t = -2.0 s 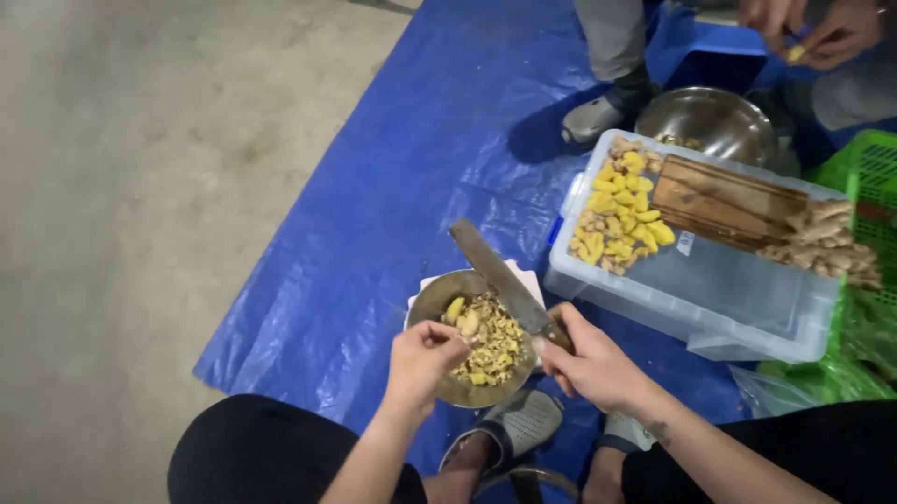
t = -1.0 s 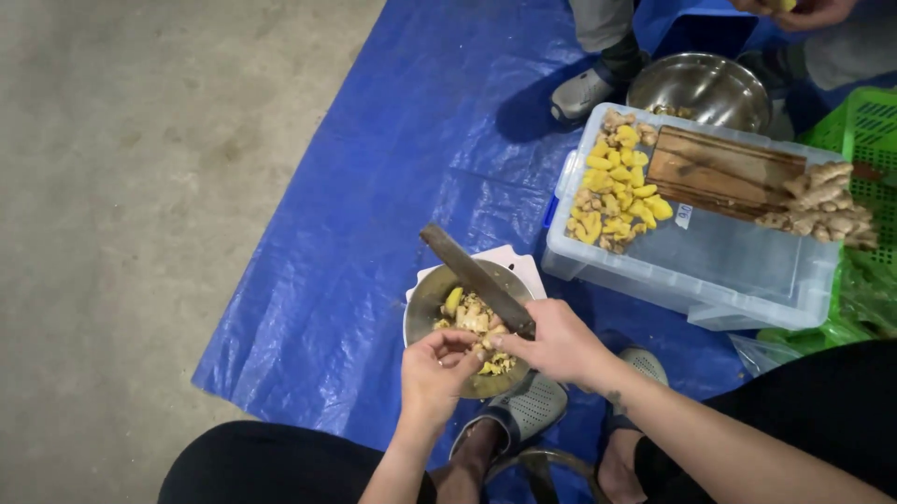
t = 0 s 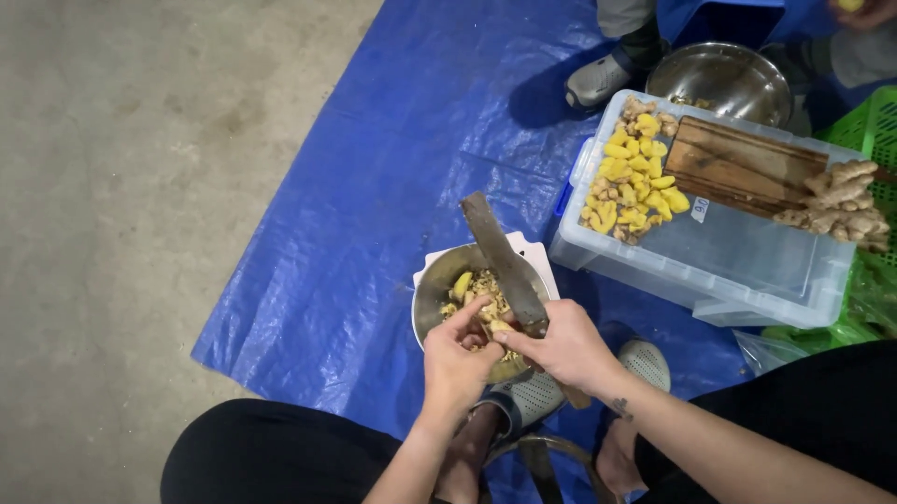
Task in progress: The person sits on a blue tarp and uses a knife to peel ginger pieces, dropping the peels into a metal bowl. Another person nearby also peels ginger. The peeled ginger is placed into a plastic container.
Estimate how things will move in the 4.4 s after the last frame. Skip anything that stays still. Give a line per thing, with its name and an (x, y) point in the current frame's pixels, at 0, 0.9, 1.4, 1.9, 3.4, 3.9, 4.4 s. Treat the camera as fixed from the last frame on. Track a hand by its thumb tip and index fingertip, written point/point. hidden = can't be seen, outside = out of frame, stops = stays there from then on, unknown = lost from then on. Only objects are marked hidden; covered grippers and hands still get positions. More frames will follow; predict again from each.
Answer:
knife with wooden handle: (516, 286) (553, 265) (763, 189) (578, 236) (467, 291) (478, 282) (462, 297)
small ginger piece: (496, 326) (517, 294) (694, 215) (553, 276) (474, 328) (475, 323) (468, 325)
small unpeeled ginger knob: hidden (469, 308) (616, 200) hidden hidden hidden hidden
left hand: (499, 341)/(492, 296) (482, 314)/(474, 305) (617, 209)/(613, 191) (548, 294)/(540, 270) (478, 334)/(475, 326) (475, 332)/(472, 318) (471, 329)/(466, 326)
right hand: (497, 332)/(534, 345) (521, 304)/(525, 305) (695, 231)/(699, 227) (554, 282)/(553, 264) (482, 314)/(504, 335) (485, 303)/(493, 330) (478, 317)/(471, 316)

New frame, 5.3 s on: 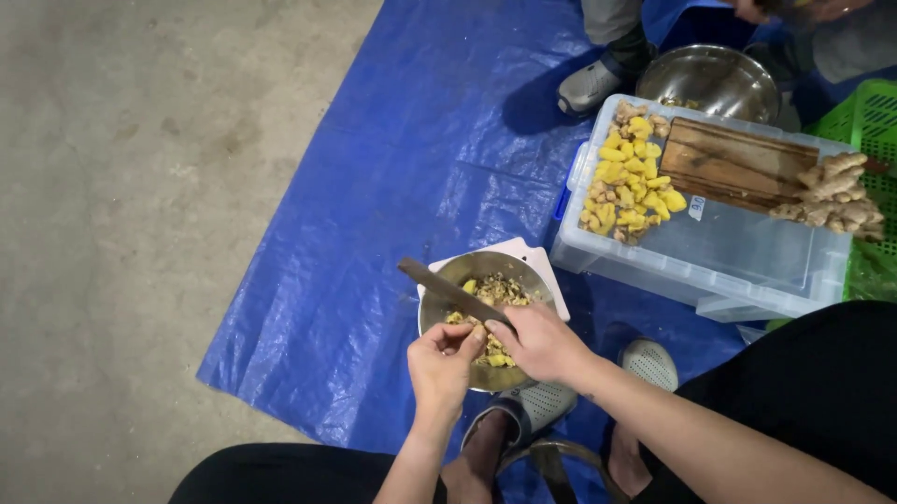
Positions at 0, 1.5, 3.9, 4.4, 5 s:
knife with wooden handle: (468, 304) (463, 303) hidden hidden (521, 284)
right hand: (489, 321)/(512, 342) (490, 321)/(481, 301) unknown

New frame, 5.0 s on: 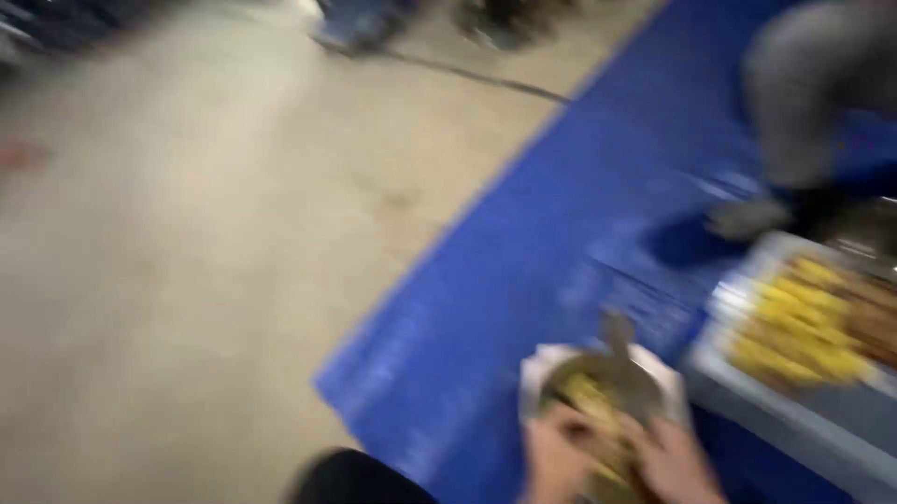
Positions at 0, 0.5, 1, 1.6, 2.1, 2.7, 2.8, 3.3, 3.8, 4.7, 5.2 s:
knife with wooden handle: (625, 385) (621, 388) (613, 391) (614, 384) (599, 386) (577, 404) (570, 405) (578, 406) (579, 405) (590, 392) (596, 378)
small ginger piece: hidden (590, 412) (591, 416) (588, 413) (579, 404) (588, 437) (590, 436) (595, 442) (596, 440) (594, 427) (598, 426)
left hand: (605, 438)/(595, 428) (590, 416)/(580, 411) (595, 424)/(591, 414) (588, 417)/(575, 407) (592, 426)/(574, 385) (603, 441)/(599, 427) (604, 442)/(599, 429) (606, 450)/(599, 434) (604, 451)/(596, 441) (605, 441)/(594, 420) (609, 443)/(596, 424)
right hand: (624, 418)/(623, 434) (609, 399)/(600, 418) (606, 401)/(607, 431) (606, 412)/(609, 410) (606, 406)/(605, 436) (604, 427)/(578, 388) (604, 430)/(586, 404) (604, 430)/(592, 415) (604, 433)/(598, 433) (606, 416)/(619, 445) (607, 407)/(631, 441)

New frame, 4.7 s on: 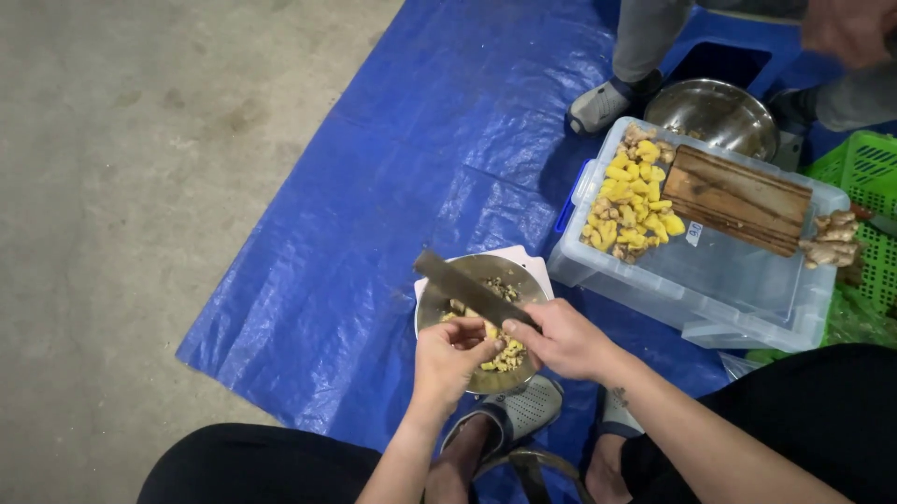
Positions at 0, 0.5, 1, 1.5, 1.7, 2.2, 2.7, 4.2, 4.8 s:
knife with wooden handle: (486, 302) (491, 287) (491, 289) (485, 302) (497, 286) (483, 296) (496, 282) (492, 288) (488, 292)
left hand: (504, 343)/(493, 326) (508, 344)/(495, 329) (488, 329)/(485, 320) (497, 336)/(484, 320) (505, 336)/(491, 320) (497, 330)/(484, 316) (505, 338)/(492, 324) (508, 341)/(494, 326) (504, 334)/(492, 318)
right hand: (503, 322)/(516, 344) (503, 313)/(526, 338) (504, 315)/(527, 339) (501, 326)/(518, 343) (507, 317)/(522, 335) (504, 319)/(500, 329) (506, 308)/(524, 332) (506, 317)/(530, 334) (506, 315)/(528, 343)

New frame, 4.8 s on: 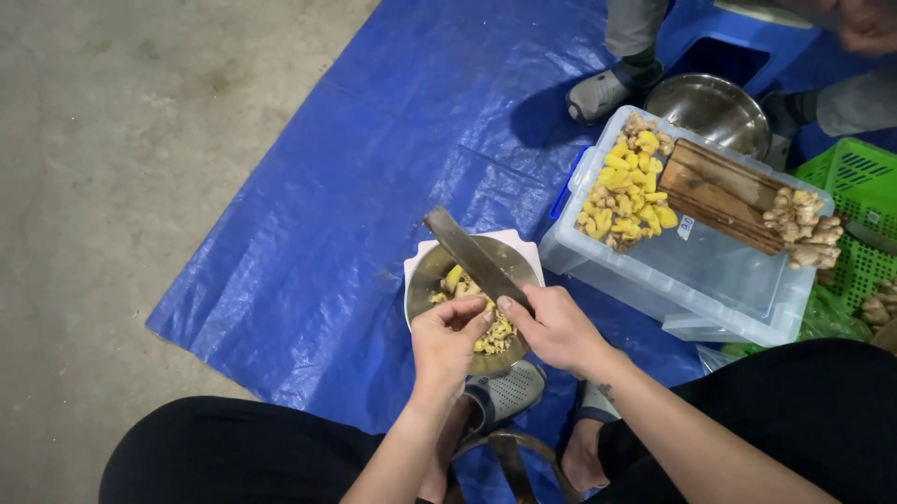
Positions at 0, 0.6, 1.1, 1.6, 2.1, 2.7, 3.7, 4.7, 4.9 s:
knife with wooden handle: (484, 273) (494, 264) (482, 279) (497, 267) (528, 258) (493, 295) (456, 299) stops
small ginger piece: (489, 308) (493, 308) (485, 312) (491, 305) (485, 309) (455, 288) (448, 277) (441, 268) (439, 267)
left hand: (496, 316)/(485, 300) (504, 319)/(489, 300) (499, 316)/(481, 300) (502, 314)/(484, 298) (481, 309)/(471, 299) (457, 299)/(448, 286) (448, 284)/(439, 279) (438, 273)/(431, 269) (436, 272)/(430, 268)
right hand: (501, 297)/(521, 326) (503, 296)/(517, 320) (496, 309)/(491, 296) (499, 298)/(512, 323) (503, 288)/(505, 325) (491, 312)/(486, 294) (497, 294)/(495, 282) (485, 326)/(481, 314) (478, 342)/(473, 332)

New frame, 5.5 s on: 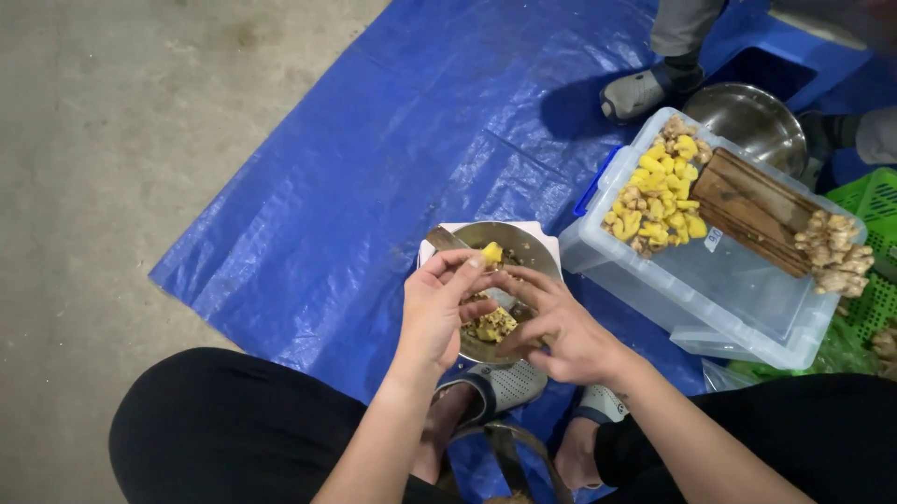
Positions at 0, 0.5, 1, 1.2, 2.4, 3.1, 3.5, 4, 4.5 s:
small ginger piece: (491, 253) (513, 276) (477, 248) (479, 248) (476, 248) (504, 270) (515, 286) (462, 254) (449, 242)
left hand: (482, 259)/(480, 255) (509, 277)/(502, 270) (466, 253)/(466, 246) (466, 253)/(468, 246) (465, 255)/(465, 248) (495, 272)/(495, 255) (515, 293)/(513, 271) (448, 253)/(455, 242) (433, 239)/(439, 234)
right hand: (517, 351)/(499, 358) (523, 345)/(506, 357) (523, 334)/(517, 350) (522, 334)/(511, 351) (510, 327)/(503, 351) (501, 329)/(498, 352) (496, 328)/(503, 345) (512, 324)/(499, 346) (504, 320)/(494, 346)

